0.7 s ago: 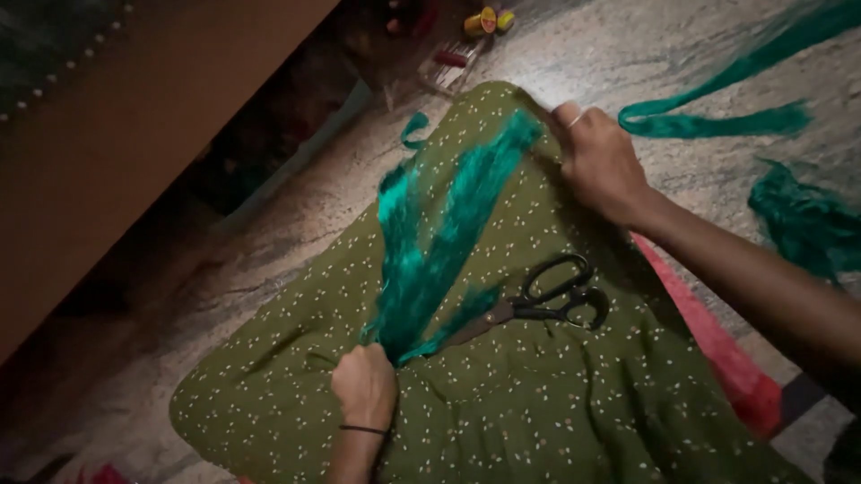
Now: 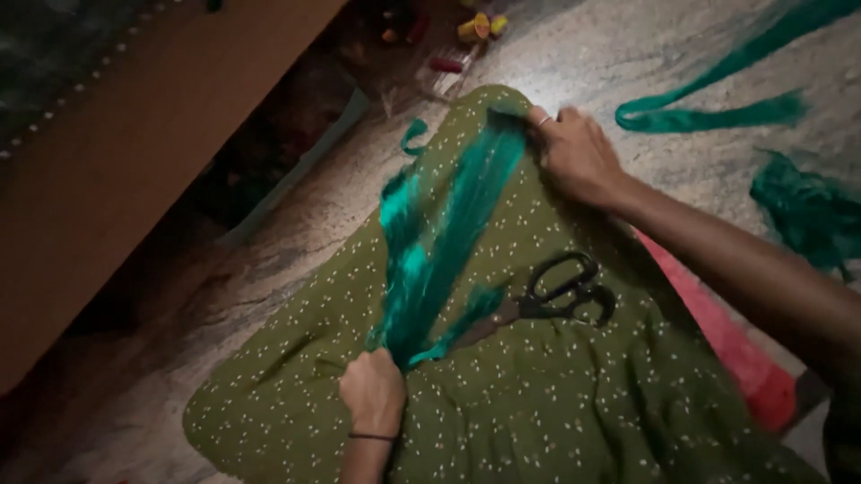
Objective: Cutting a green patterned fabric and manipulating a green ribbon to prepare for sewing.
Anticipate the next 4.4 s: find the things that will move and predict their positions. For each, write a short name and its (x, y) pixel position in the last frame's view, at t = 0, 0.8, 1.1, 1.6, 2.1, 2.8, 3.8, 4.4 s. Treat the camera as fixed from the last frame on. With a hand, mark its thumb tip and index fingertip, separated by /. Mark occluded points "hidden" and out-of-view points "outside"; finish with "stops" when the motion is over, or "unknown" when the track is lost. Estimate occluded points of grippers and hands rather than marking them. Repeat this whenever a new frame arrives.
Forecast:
brown comb: (518, 122) (544, 123) (560, 115) (508, 131) (512, 179) (571, 103) (580, 82) (501, 201)
right hand: (544, 139)/(532, 121) (569, 114)/(572, 105) (560, 123)/(560, 117) (518, 163)/(513, 151) (538, 164)/(535, 158) (566, 132)/(571, 126) (576, 130)/(570, 112) (547, 193)/(527, 172)

